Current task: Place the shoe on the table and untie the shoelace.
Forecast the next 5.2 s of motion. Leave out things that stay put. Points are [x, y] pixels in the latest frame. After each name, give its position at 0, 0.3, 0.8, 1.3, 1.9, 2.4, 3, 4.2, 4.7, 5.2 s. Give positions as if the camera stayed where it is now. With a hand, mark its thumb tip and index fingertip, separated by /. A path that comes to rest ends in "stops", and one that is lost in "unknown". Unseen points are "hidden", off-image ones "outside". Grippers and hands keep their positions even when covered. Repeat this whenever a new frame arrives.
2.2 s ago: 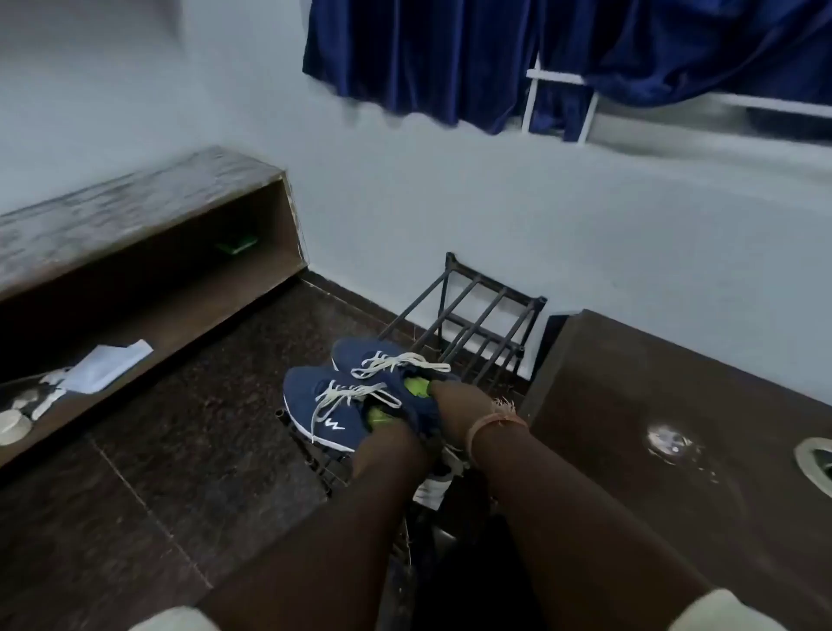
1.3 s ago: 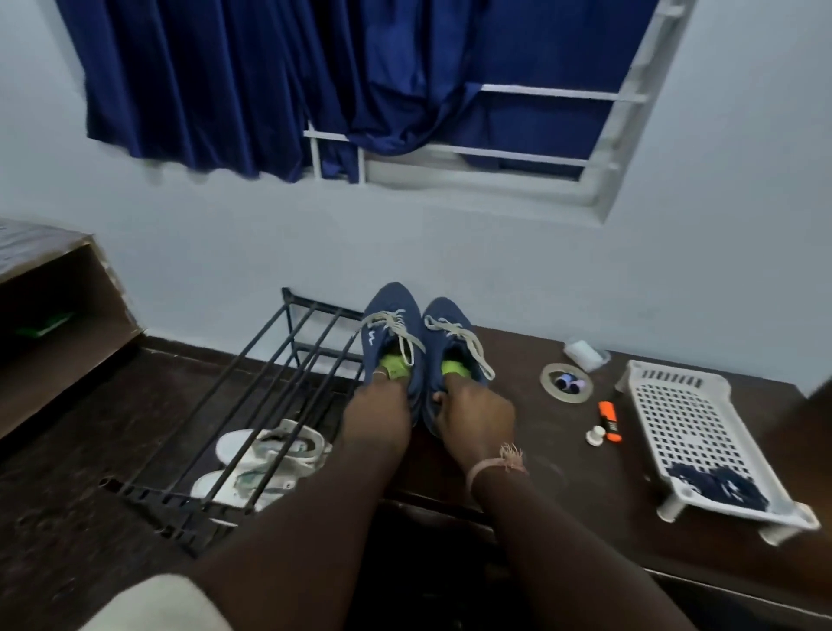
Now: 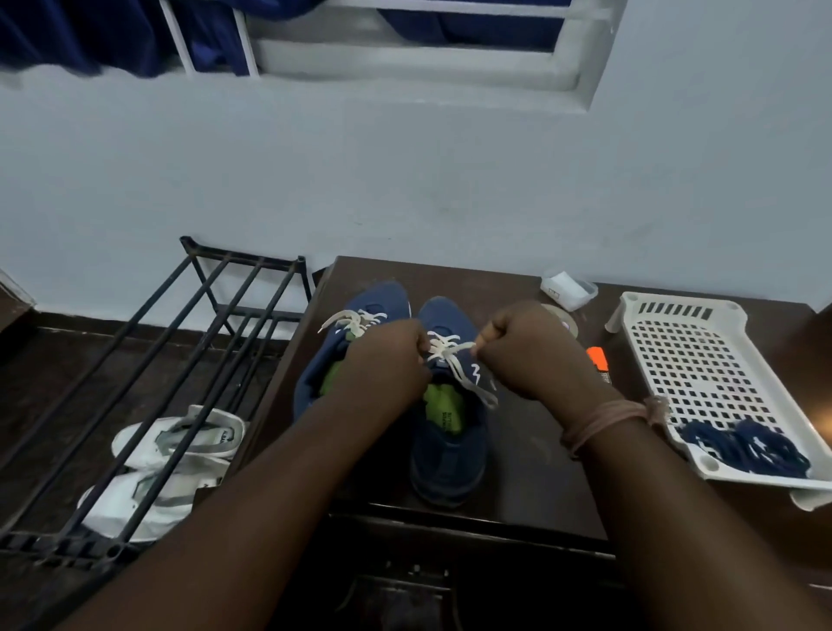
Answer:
navy blue sneaker: [450, 403] [454, 402] [453, 402] [452, 409] [450, 414] [444, 410] [452, 406] [455, 417] [458, 427] [451, 417]
white shoelace: [451, 353] [462, 331] [460, 343] [447, 348] [445, 345] [440, 349] [446, 356] [464, 363] [469, 370] [448, 344]
left hand: [423, 364]/[424, 347] [436, 364]/[442, 328] [439, 366]/[434, 354] [432, 372]/[441, 365] [439, 322]/[447, 351] [356, 245]/[363, 256] [423, 363]/[409, 341] [468, 345]/[438, 337] [484, 395]/[466, 372] [419, 265]/[427, 267]
right hand: [489, 345]/[493, 356] [530, 201]/[527, 201] [490, 338]/[474, 334] [466, 353]/[464, 366] [464, 372]/[456, 329] [543, 252]/[535, 229] [476, 381]/[478, 377] [491, 397]/[497, 396] [475, 390]/[487, 386] [483, 390]/[486, 386]

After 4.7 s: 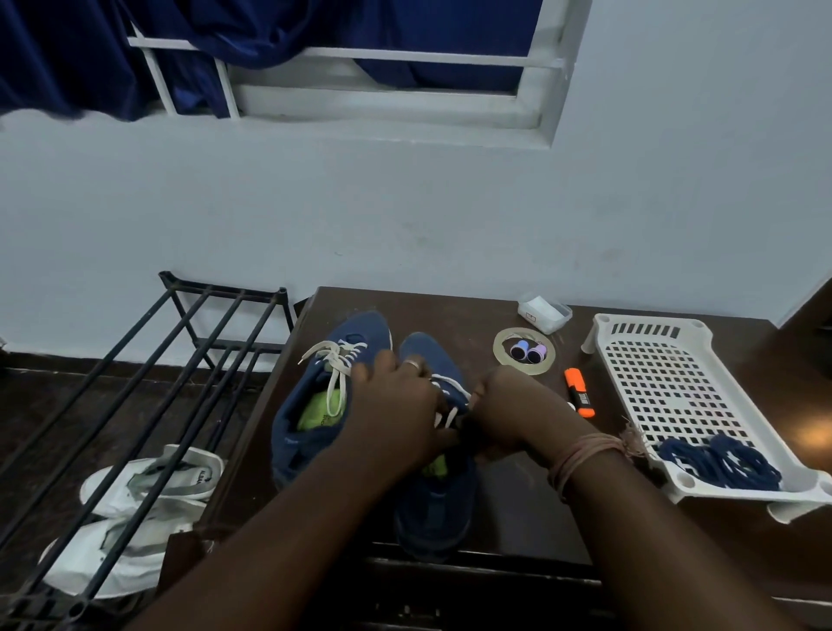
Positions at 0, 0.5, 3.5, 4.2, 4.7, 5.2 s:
navy blue sneaker: [437, 455] [430, 445] stops
white shoelace: [449, 397] [424, 372] [431, 369] [431, 389] [399, 388] [427, 387]
left hand: [463, 421]/[446, 399] [394, 296]/[401, 298] [387, 407]/[404, 377] [403, 374]/[413, 374] [297, 261]/[290, 237] [409, 386]/[393, 386]
right hand: [455, 417]/[467, 412] [463, 416]/[466, 412] [517, 245]/[497, 318] [440, 401]/[453, 401] [439, 408]/[435, 393] [454, 356]/[451, 372]

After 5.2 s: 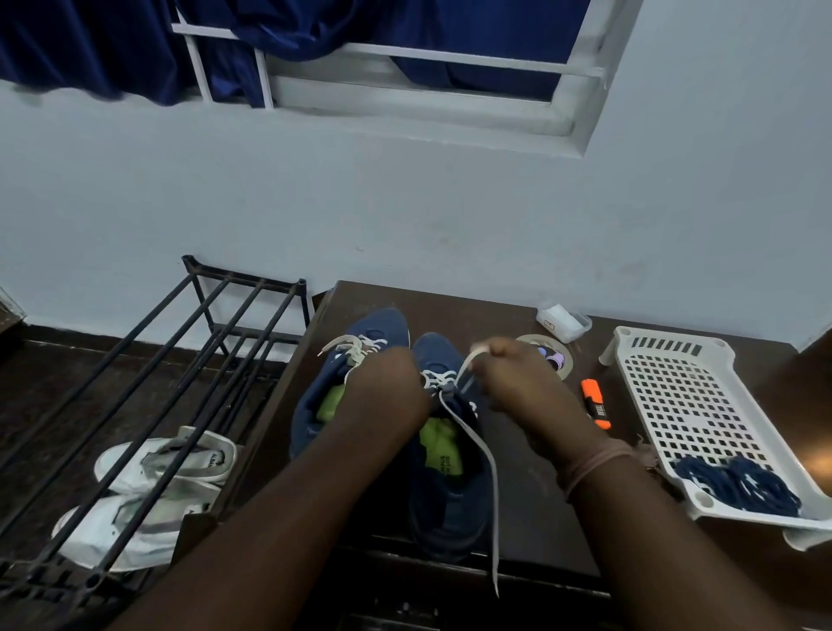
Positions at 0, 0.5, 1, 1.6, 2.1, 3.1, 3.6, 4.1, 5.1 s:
white shoelace: [446, 388] [466, 391] [439, 392] [470, 386] [460, 393] [445, 380] [433, 391] stops
left hand: [430, 386]/[414, 385] [419, 385]/[410, 386] [398, 377]/[391, 363] [456, 414]/[451, 403] [457, 391]/[443, 389] [444, 289]/[463, 302] [444, 306]/[456, 245] [408, 378]/[415, 384] [397, 385]/[397, 386]
right hand: [478, 359]/[475, 375] [555, 304]/[544, 327] [498, 411]/[505, 413] [484, 412]/[497, 407] [491, 409]/[497, 410] [488, 404]/[499, 407] [430, 417]/[451, 379] [433, 397]/[438, 396] [438, 403]/[435, 382]

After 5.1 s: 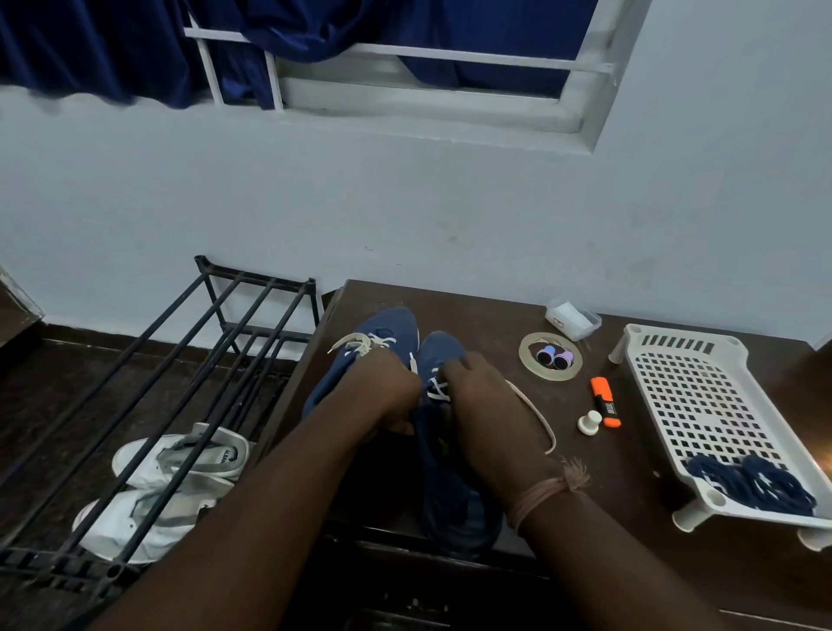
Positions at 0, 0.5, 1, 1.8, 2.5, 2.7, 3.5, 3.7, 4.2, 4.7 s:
navy blue sneaker: [446, 449] [448, 448] [461, 439] [466, 447] [466, 448] [466, 450] [467, 452] [467, 452] [465, 454] [476, 440]
white shoelace: [438, 386] [434, 389] [446, 375] [472, 376] [481, 380] [495, 398] [474, 387] [470, 380] [463, 393] [479, 377]
left hand: [407, 383]/[406, 384] [408, 385]/[409, 385] [423, 386]/[414, 390] [423, 399]/[411, 391] [430, 394]/[444, 365] [448, 402]/[469, 375] [473, 355]/[457, 355] [441, 271]/[425, 280] [450, 368]/[430, 370] [428, 387]/[420, 386]
right hand: [447, 400]/[444, 380] [444, 412]/[446, 399] [448, 328]/[462, 378] [526, 284]/[489, 333] [631, 229]/[574, 317] [581, 237]/[552, 316] [498, 400]/[505, 391] [500, 402]/[507, 391] [467, 404]/[468, 392] [502, 325]/[507, 364]

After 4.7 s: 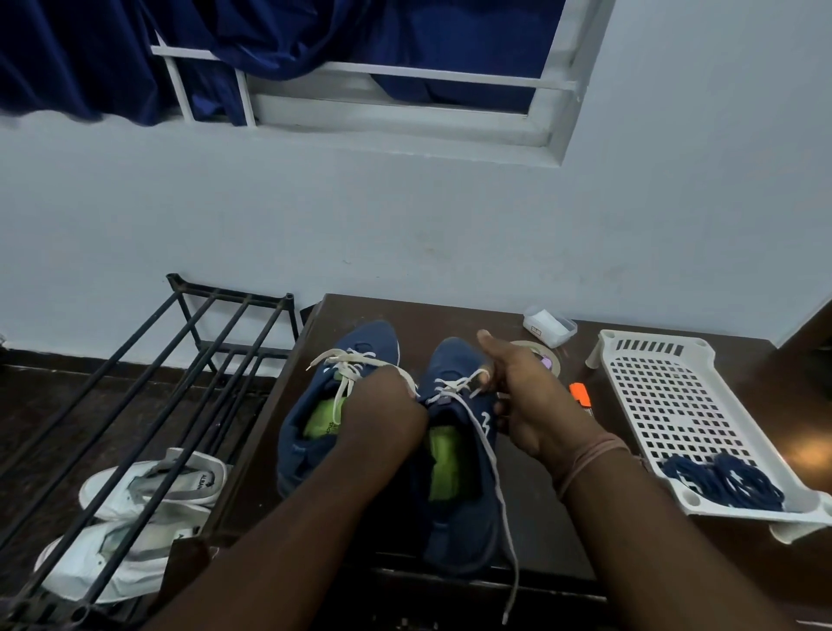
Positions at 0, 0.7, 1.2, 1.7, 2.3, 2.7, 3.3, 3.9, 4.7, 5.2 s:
white shoelace: [458, 389] [452, 390] [459, 398] [440, 396] [466, 395] [456, 390] [454, 402] [443, 390] [456, 391] [431, 387]
left hand: [408, 401]/[400, 401] [401, 396]/[396, 390] [421, 395]/[415, 395] [400, 393]/[416, 378] [462, 385]/[446, 386] [438, 322]/[447, 336] [439, 401]/[420, 409] [391, 295]/[402, 299] [410, 393]/[404, 401] [411, 394]/[404, 401]
right hand: [479, 336]/[485, 375] [531, 284]/[504, 343] [534, 297]/[556, 338] [485, 407]/[492, 407] [481, 407]/[490, 401] [484, 407]/[489, 403] [482, 408]/[489, 403] [477, 407]/[484, 401] [515, 371]/[529, 386] [452, 357]/[445, 375]

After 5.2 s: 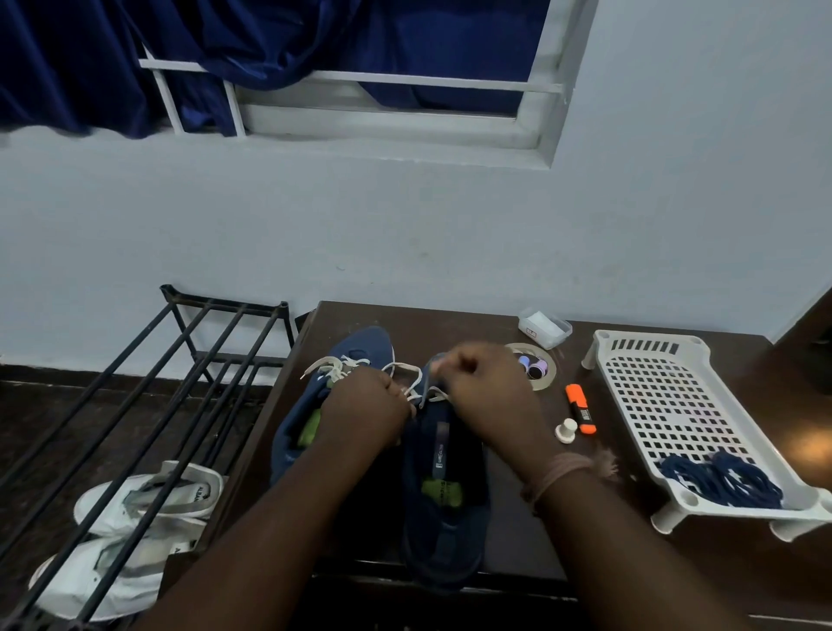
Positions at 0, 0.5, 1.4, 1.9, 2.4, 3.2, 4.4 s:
navy blue sneaker: [446, 471] [444, 472] [449, 464] [450, 473] [447, 470] [449, 480] [457, 501]
white shoelace: [424, 393] [424, 396] [447, 402] [473, 406] [470, 409] [473, 413] [391, 430]
left hand: [405, 400]/[398, 407] [398, 400]/[398, 405] [410, 407]/[412, 387] [462, 390]/[449, 395] [462, 408]/[462, 395] [456, 360]/[452, 376] [336, 323]/[347, 354]
right hand: [444, 362]/[438, 380] [445, 405]/[464, 417] [476, 420]/[490, 416] [479, 411]/[487, 407] [483, 417]/[486, 413] [498, 430]/[500, 431] [473, 436]/[462, 416]

